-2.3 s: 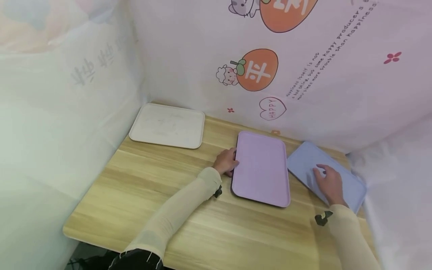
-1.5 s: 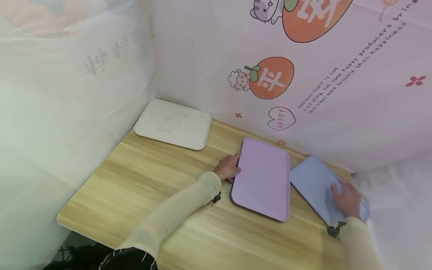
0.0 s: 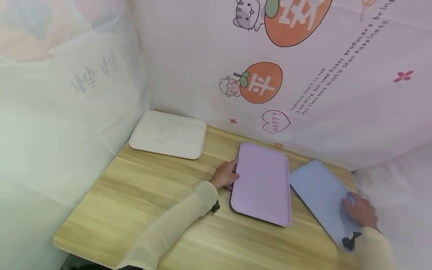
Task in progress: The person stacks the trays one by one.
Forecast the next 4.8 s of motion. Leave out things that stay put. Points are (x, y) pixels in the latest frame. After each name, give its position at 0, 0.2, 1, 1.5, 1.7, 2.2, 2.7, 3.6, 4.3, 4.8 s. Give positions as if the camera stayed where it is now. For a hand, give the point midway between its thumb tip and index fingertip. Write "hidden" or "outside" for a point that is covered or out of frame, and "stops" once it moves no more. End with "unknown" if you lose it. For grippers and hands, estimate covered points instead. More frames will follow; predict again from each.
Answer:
blue tray: (329, 203) (329, 203) (329, 203) (329, 203) (329, 203) (329, 203) (329, 203) (329, 203) (337, 207) (338, 209)
left hand: (242, 167) (242, 167) (244, 169) (265, 175) (272, 179) (292, 194) (306, 206) (322, 212) (327, 214) (330, 213)
right hand: (352, 195) (355, 199) (363, 209) (364, 209) (363, 208) (363, 208) (362, 207) (360, 205) (354, 198) (356, 199)

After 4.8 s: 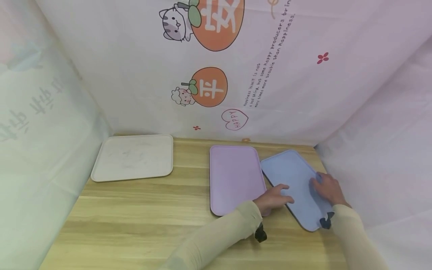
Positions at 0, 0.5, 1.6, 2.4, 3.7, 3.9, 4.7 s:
blue tray: (299, 189) (299, 187) (288, 179) (276, 174) (248, 176) (247, 177) (239, 179)
left hand: (297, 194) (295, 190) (271, 174) (254, 168) (226, 166) (224, 166) (217, 172)
right hand: (321, 176) (324, 175) (316, 172) (301, 169) (277, 172) (275, 172) (267, 171)

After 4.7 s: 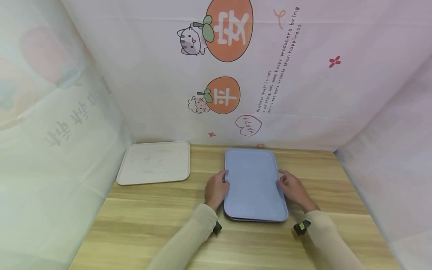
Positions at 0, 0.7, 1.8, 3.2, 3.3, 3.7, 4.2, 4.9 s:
left hand: (232, 176) (232, 178) (232, 178) (172, 166) (169, 167) (154, 169) (133, 171) (127, 174)

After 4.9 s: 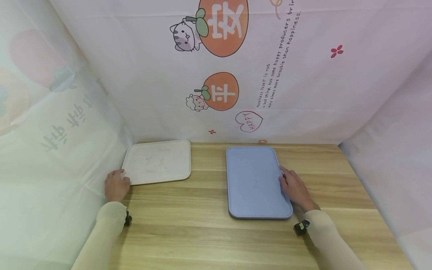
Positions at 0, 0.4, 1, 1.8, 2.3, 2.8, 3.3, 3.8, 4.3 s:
white tray: (157, 162) (157, 162) (160, 164) (160, 168) (161, 172) (162, 174) stops
left hand: (128, 175) (127, 178) (133, 182) (140, 189) (143, 194) (146, 197) stops
right hand: (285, 172) (285, 172) (285, 172) (285, 171) (284, 168) (251, 164) (222, 170) (211, 174) (203, 177)

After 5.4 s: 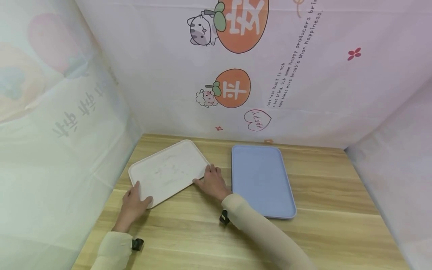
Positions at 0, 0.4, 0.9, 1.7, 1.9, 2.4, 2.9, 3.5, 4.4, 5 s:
white tray: (169, 172) (169, 173) (170, 174) (174, 174) (175, 175) (179, 179) (183, 185) (184, 189) (192, 181) (195, 180)
left hand: (148, 189) (144, 188) (140, 188) (145, 193) (145, 193) (141, 192) (144, 197) (148, 197) (156, 196) (160, 194)
right hand: (205, 172) (204, 171) (206, 169) (210, 166) (212, 166) (218, 167) (221, 168) (223, 168) (230, 170) (228, 176)

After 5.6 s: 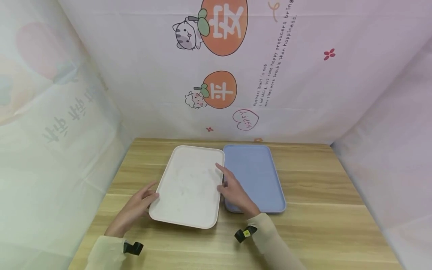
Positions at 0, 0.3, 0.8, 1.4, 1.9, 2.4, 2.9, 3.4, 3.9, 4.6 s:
white tray: (189, 184) (193, 183) (201, 187) (215, 185) (227, 179) (239, 177) (246, 177) (249, 177) stops
left hand: (161, 187) (166, 183) (175, 178) (191, 176) (205, 170) (216, 167) (224, 168) (227, 168) stops
right hand: (222, 175) (224, 174) (230, 175) (242, 175) (254, 170) (259, 166) (267, 163) stops

